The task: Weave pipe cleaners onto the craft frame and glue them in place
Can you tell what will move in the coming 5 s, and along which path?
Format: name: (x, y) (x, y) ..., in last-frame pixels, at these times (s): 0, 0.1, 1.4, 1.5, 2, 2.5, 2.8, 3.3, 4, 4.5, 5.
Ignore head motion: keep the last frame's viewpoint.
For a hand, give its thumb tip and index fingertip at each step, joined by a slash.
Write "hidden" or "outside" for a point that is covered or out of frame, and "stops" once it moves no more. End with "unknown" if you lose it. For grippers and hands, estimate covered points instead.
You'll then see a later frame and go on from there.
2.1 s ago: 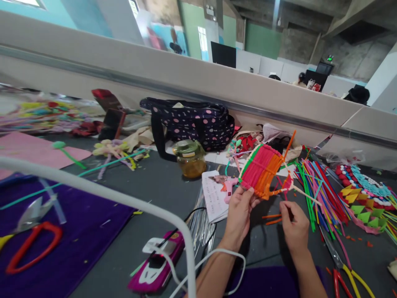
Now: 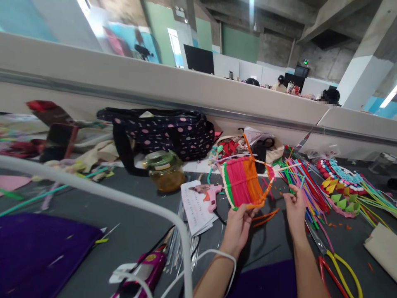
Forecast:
woven pipe cleaner fan frame: (246, 182) (251, 183) (239, 182) (241, 182) (249, 183) (249, 184) (252, 185) (249, 185) (240, 183) (231, 185) (224, 186)
red and yellow handled scissors: (326, 255) (326, 255) (326, 255) (326, 255) (326, 255) (326, 255) (326, 255) (326, 255) (326, 255) (329, 255) (309, 256)
left hand: (253, 203)/(251, 202) (255, 206)/(253, 204) (253, 204)/(248, 194) (254, 204)/(251, 194) (257, 207)/(256, 200) (258, 208)/(257, 200) (259, 210)/(258, 202) (259, 210)/(257, 206) (252, 203)/(253, 196) (249, 200)/(252, 194) (248, 203)/(246, 193)
right hand: (287, 193)/(289, 189) (286, 193)/(286, 190) (279, 198)/(281, 199) (279, 198)/(278, 199) (277, 199)/(278, 210) (273, 202)/(270, 203) (271, 203)/(272, 205) (272, 203)/(271, 206) (311, 225)/(309, 213) (335, 271)/(334, 251) (299, 275)/(309, 241)

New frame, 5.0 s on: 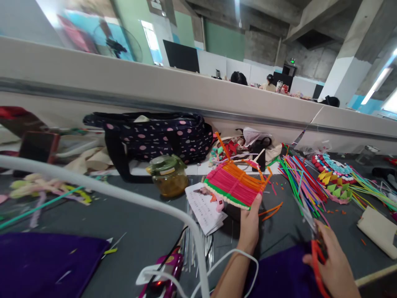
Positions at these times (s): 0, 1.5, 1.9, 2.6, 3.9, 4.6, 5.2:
woven pipe cleaner fan frame: (236, 183) (227, 183) (232, 182) (266, 170) (269, 183) stops
red and yellow handled scissors: (316, 236) (284, 207) (307, 229) (318, 227) stops
left hand: (260, 196)/(256, 188) (250, 193)/(249, 185) (251, 195)/(253, 186) (251, 195)/(259, 187) (257, 193)/(253, 195) (247, 188)/(256, 191) (254, 191)/(254, 192)
right hand: (309, 253)/(314, 225) (278, 209)/(286, 199) (308, 231)/(312, 224) (290, 185)/(285, 185) (292, 190)/(287, 192) (292, 191)/(290, 193) (295, 190)/(292, 193)

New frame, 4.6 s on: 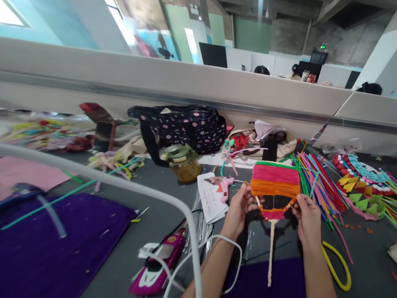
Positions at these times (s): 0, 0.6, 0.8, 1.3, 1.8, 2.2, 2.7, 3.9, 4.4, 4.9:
woven pipe cleaner fan frame: (274, 185) (274, 185) (274, 185) (274, 186) (274, 187) (277, 188) (277, 189) (320, 178) stops
left hand: (246, 185)/(257, 189) (254, 189)/(255, 190) (253, 189)/(254, 189) (253, 188)/(254, 188) (253, 189)/(255, 188) (257, 191)/(259, 196) (254, 190)/(257, 196) (244, 189)/(247, 191) (249, 189)/(250, 183) (252, 190)/(253, 190)
right hand: (298, 195)/(297, 197) (301, 196)/(299, 198) (301, 196)/(299, 198) (300, 196)/(297, 200) (304, 194)/(296, 196) (292, 197)/(294, 194) (294, 198)/(295, 195) (321, 197)/(319, 197) (322, 197)/(319, 196) unknown

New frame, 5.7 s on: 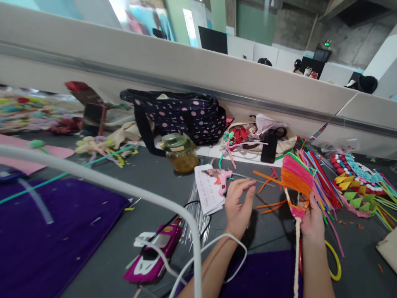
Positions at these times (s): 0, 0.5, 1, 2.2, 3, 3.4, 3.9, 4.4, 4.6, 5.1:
woven pipe cleaner fan frame: (297, 180) (283, 186) (283, 185) (251, 171) (259, 178) (252, 173) (251, 173) (250, 172) (250, 173) (235, 167)
red and yellow handled scissors: (328, 250) (328, 250) (328, 250) (328, 250) (307, 240) (318, 249) (291, 210) (285, 206) (285, 205) (290, 233)
left hand: (255, 188)/(256, 183) (263, 192)/(266, 196) (264, 195)/(260, 178) unknown
right hand: (310, 192)/(306, 191) (302, 193)/(298, 192) (302, 192)/(298, 193) (252, 220)/(251, 195) (316, 260)/(317, 239) (312, 278)/(319, 240) (289, 223)/(299, 204) (285, 219)/(294, 199) (284, 218)/(291, 199) (291, 237)/(295, 220)

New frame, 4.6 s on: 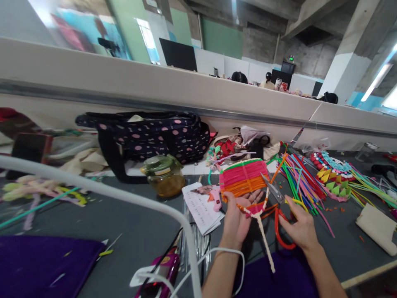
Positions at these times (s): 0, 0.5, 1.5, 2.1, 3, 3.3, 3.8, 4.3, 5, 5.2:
woven pipe cleaner fan frame: (246, 181) (231, 178) (233, 183) (263, 170) (246, 188) (256, 196) (261, 198) (251, 190) (259, 192) (263, 194)
red and yellow handled scissors: (282, 203) (290, 226) (294, 217) stops
left hand: (228, 188)/(248, 178) (211, 190)/(231, 177) (226, 193)/(236, 179) (243, 188)/(244, 182) (212, 190)/(227, 180) (238, 190)/(245, 185) (256, 198)/(258, 193) (247, 189)/(246, 184) (255, 193)/(254, 187) (259, 196)/(259, 192)
right hand: (282, 215)/(285, 197) (291, 231)/(292, 216) (263, 214)/(265, 194) (271, 195)/(269, 199) (271, 204)/(273, 212) (284, 197)/(282, 199) (280, 194)/(276, 192) (316, 188)/(312, 194) (289, 189)/(286, 188) (283, 191)/(279, 188)

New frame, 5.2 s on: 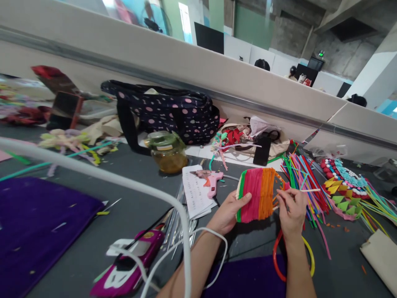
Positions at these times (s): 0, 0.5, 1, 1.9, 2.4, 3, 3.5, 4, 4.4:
woven pipe cleaner fan frame: (259, 195) (250, 187) (251, 190) (254, 208) (259, 219) (255, 200) (260, 200) stops
left hand: (253, 196)/(255, 190) (244, 186)/(246, 180) (242, 186)/(247, 181) (234, 184)/(257, 182) (251, 195)/(254, 190) (236, 183)/(238, 185) (244, 188)/(243, 189) (246, 187)/(244, 191) (249, 191)/(243, 192)
right hand: (281, 196)/(278, 192) (304, 195)/(303, 203) (288, 193)/(289, 190) (283, 195)/(282, 196) (284, 198)/(282, 199) (278, 198)/(273, 193) (278, 196)/(276, 194) (280, 193)/(280, 186) (279, 193)/(276, 193)

